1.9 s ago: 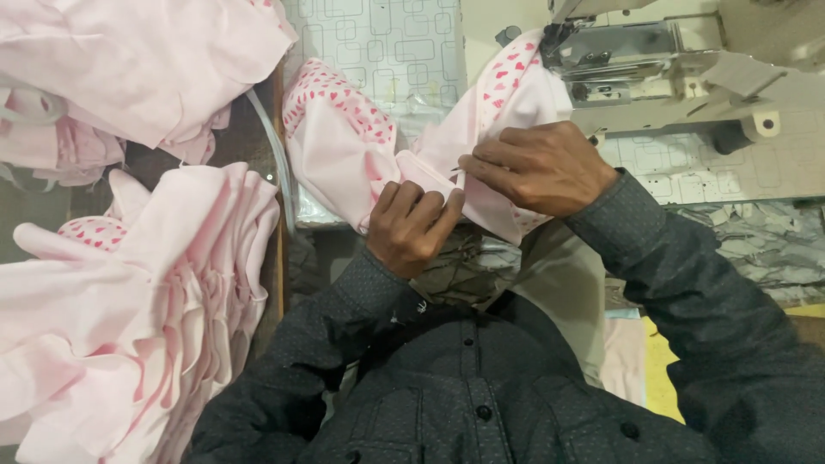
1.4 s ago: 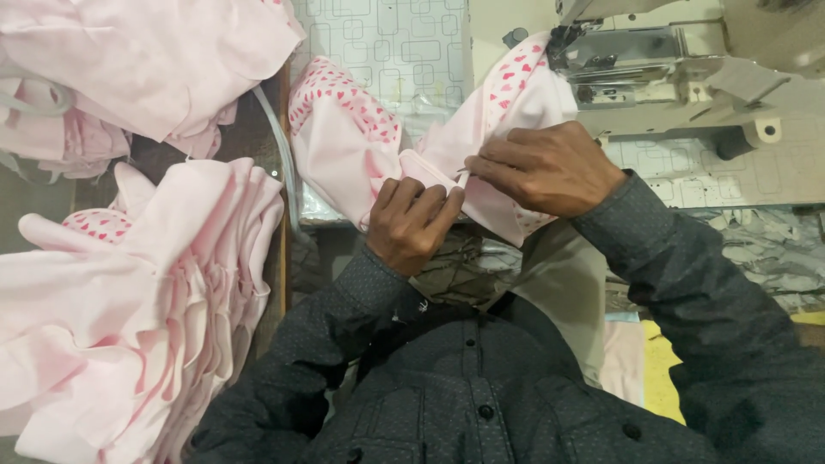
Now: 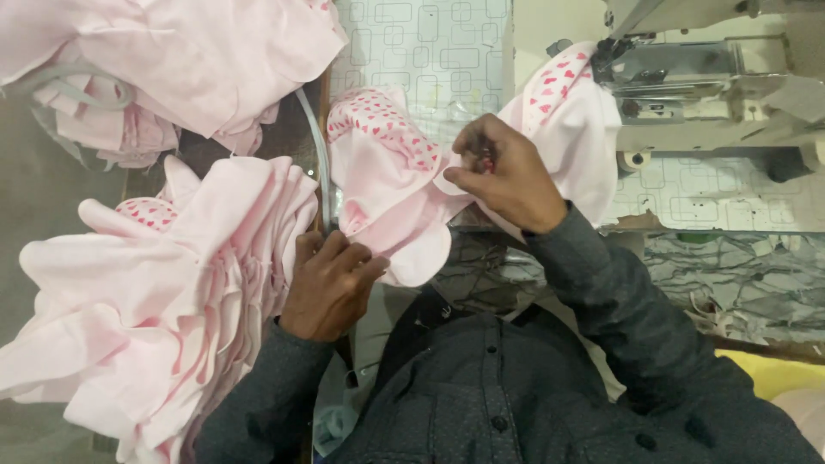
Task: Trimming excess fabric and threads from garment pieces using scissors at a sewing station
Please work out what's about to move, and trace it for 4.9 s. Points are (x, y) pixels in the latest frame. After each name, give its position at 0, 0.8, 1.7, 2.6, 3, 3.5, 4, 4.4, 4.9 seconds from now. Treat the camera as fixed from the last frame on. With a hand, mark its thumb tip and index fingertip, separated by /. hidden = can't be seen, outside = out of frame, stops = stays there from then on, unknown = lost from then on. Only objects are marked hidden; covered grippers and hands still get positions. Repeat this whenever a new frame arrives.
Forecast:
red-handled thread snips: (486, 155) (417, 101) hidden (479, 324) (648, 181) (626, 178) (605, 211) (630, 149) (618, 201)
pink garment piece with heart print: (387, 183) (362, 177) hidden hidden hidden hidden hidden hidden hidden
pink garment piece with heart print: (567, 129) (567, 129) (567, 129) (567, 129) (547, 142) (564, 141) (555, 180) (544, 190) (550, 192)
left hand: (376, 265)/(381, 266) (337, 180)/(287, 174) unknown
right hand: (451, 178)/(460, 149) (388, 107)/(408, 114) unknown

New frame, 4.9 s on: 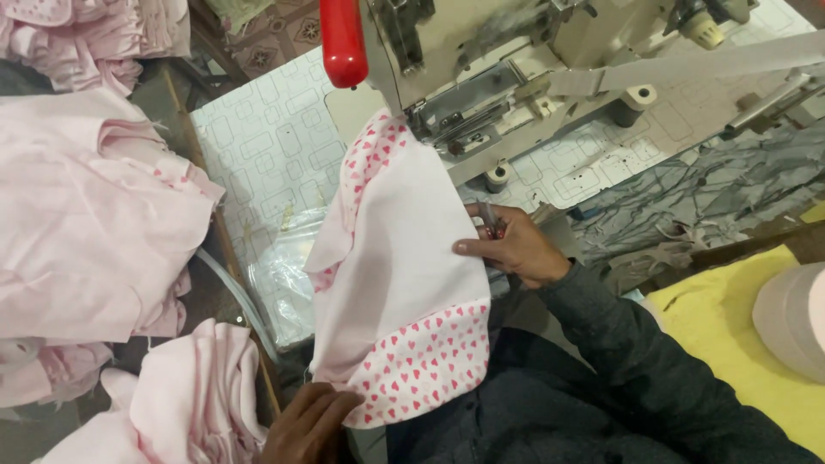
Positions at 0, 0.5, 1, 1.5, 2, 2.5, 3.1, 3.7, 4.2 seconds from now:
red-handled thread snips: (490, 222) (491, 208) (499, 193) (495, 195) (449, 258) (465, 205) (505, 167) (494, 177) (477, 242)
pink garment piece with heart print: (402, 264) (392, 245) (382, 224) (374, 211) (368, 203) (371, 198) (383, 191) (373, 183) (379, 187)
left hand: (349, 420)/(357, 395) (326, 368)/(352, 360) (307, 330)/(342, 311) (310, 312)/(334, 298) (313, 291)/(332, 281) (355, 311)/(384, 287) (461, 234)/(467, 227) (388, 277)/(359, 268) (392, 270)/(384, 252)
right hand: (457, 247)/(450, 219) (458, 231)/(456, 201) (461, 215)/(458, 188) (457, 209)/(462, 203) (433, 222)/(429, 222) (438, 198)/(439, 201) (453, 172)/(484, 166) (461, 169)/(478, 165) (465, 239)/(457, 224)

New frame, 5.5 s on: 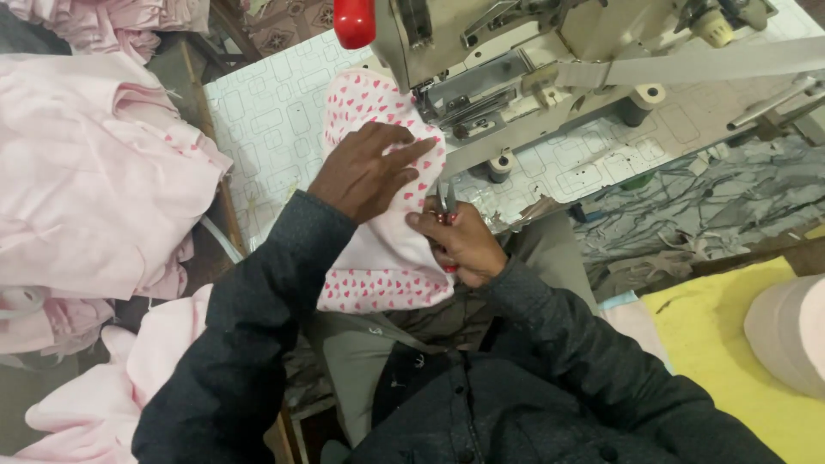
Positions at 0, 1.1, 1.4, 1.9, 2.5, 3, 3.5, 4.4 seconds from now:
red-handled thread snips: (447, 210) (493, 160) (512, 179) (503, 173) (510, 169) (463, 187) (485, 182) (453, 183)
pink garment piece with heart print: (387, 219) (396, 185) (395, 173) (412, 175) (384, 160) (384, 154) (385, 140) (364, 123)
left hand: (414, 170)/(427, 148) (377, 102)/(386, 87) (344, 140)/(309, 139) (408, 202)/(440, 182) (371, 148)/(350, 110) (320, 175)/(312, 149) (426, 196)/(435, 132) (377, 127)/(385, 104)
right hand: (411, 218)/(423, 220) (454, 169)/(455, 164) (469, 166)/(477, 160) (467, 185)/(472, 177) (464, 168)/(474, 165) (424, 181)/(436, 189) (443, 175)/(448, 182) (415, 186)/(411, 182)

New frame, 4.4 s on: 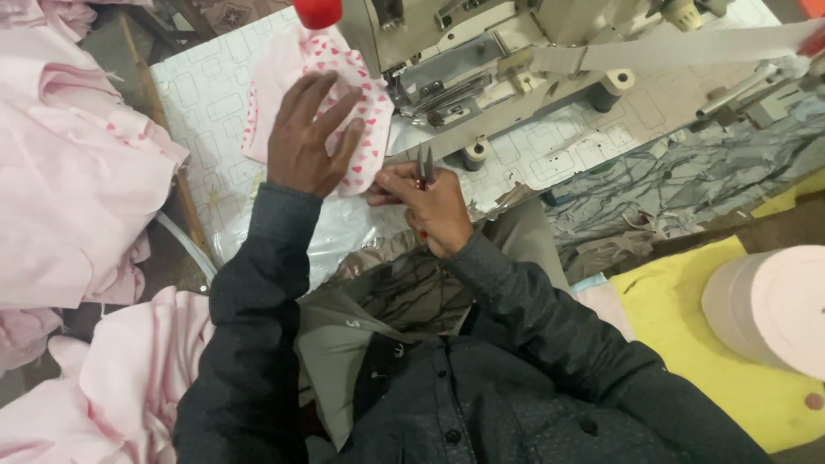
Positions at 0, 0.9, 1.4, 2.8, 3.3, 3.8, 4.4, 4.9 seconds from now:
red-handled thread snips: (424, 177) (442, 282) (376, 241) (485, 159) (483, 146) (455, 198) (418, 210) (472, 161)
pink garment piece with heart print: (329, 113) (309, 78) stops
pink garment piece with heart print: hidden (9, 177) (2, 324) (396, 205) (395, 194) (370, 188) (362, 184) (381, 192)
left hand: (343, 118)/(350, 93) outside (322, 238)/(318, 231) (401, 134)/(395, 113) (394, 116)/(388, 97) (391, 133)/(398, 108) (401, 189)/(420, 116) (382, 154)/(379, 102)
right hand: (385, 181)/(380, 177) (417, 296)/(414, 301) (337, 271)/(329, 221) (445, 160)/(447, 162) (441, 144)/(442, 147) (429, 185)/(426, 194) (384, 202)/(383, 213) (436, 151)/(439, 154)

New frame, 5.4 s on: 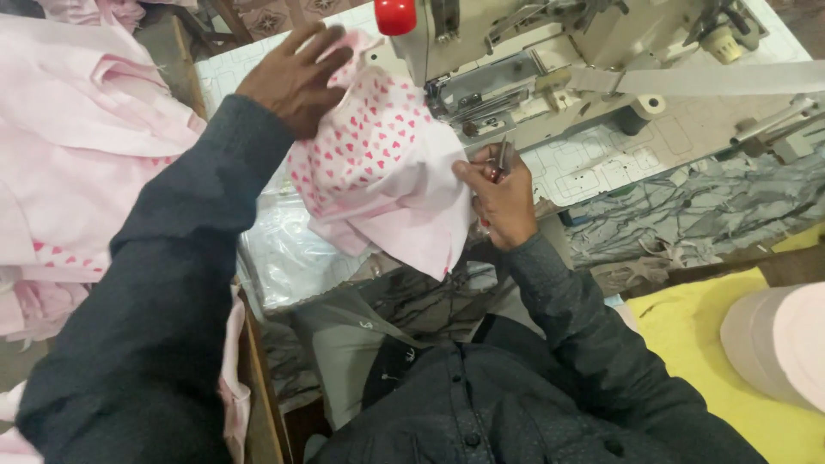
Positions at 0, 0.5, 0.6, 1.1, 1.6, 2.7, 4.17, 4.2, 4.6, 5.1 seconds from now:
red-handled thread snips: (499, 164) (504, 220) (496, 218) (425, 202) (386, 214) (388, 217) (362, 215) (361, 216) (358, 218) (269, 204)
pink garment piece with heart print: (346, 58) (250, 185) (248, 185) (273, 207) (271, 218) (262, 223) (281, 205) (281, 205) (280, 220) (294, 259)
left hand: (334, 104)/(339, 98) (357, 238)/(347, 197) (349, 221)/(340, 206) (378, 238)/(385, 235) (377, 243)/(387, 241) (341, 249)/(340, 243) (333, 225)/(327, 214) (335, 226)/(329, 214) (332, 261)/(327, 252) (297, 301)/(277, 288)
right hand: (459, 165)/(476, 161) (494, 231)/(500, 204) (488, 231)/(492, 199) (427, 207)/(412, 191) (397, 208)/(391, 207) (397, 212)/(389, 218) (361, 233)/(354, 203) (360, 234)/(353, 204) (350, 233)/(350, 207) (299, 190)/(287, 198)

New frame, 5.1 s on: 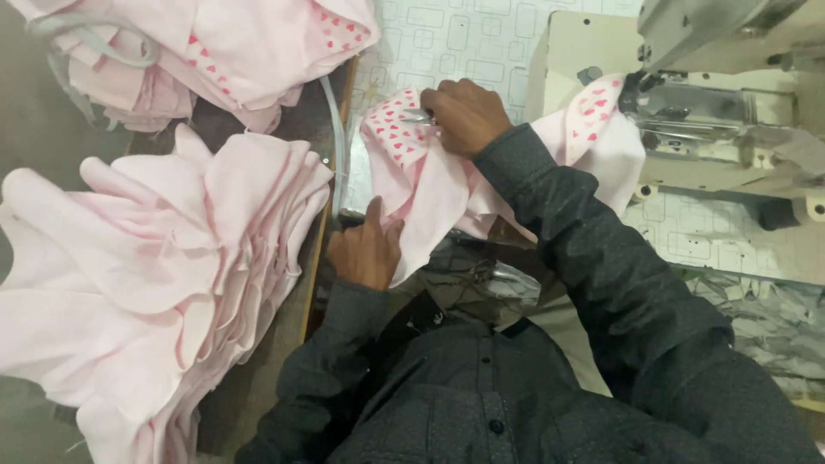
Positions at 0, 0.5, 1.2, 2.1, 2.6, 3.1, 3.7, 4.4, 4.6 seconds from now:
red-handled thread snips: (419, 117) (441, 74) hidden (395, 290) (680, 207) (650, 198) (647, 212) (573, 86) (591, 86)
pink garment piece with heart print: (415, 180) (397, 164) (211, 108) hidden hidden hidden hidden hidden hidden
pink garment piece with heart print: (586, 142) (586, 142) (586, 142) (586, 142) (577, 175) (571, 176) (564, 179) (514, 199) (519, 201)
left hand: (393, 220)/(382, 198) (316, 145)/(324, 170) (52, 225)/(63, 154) (260, 262)/(303, 233) (516, 222)/(540, 183) (504, 218)/(536, 186) (403, 224)/(408, 224) (412, 255)/(433, 263) (412, 257)/(428, 268)
right hand: (453, 119)/(439, 121) (419, 85)/(423, 75) (397, 75)/(390, 73) (364, 298)/(348, 300) (676, 204)/(685, 196) (599, 204)/(621, 192) (588, 216)/(606, 200) (603, 84)/(590, 95) (595, 79)/(595, 89)

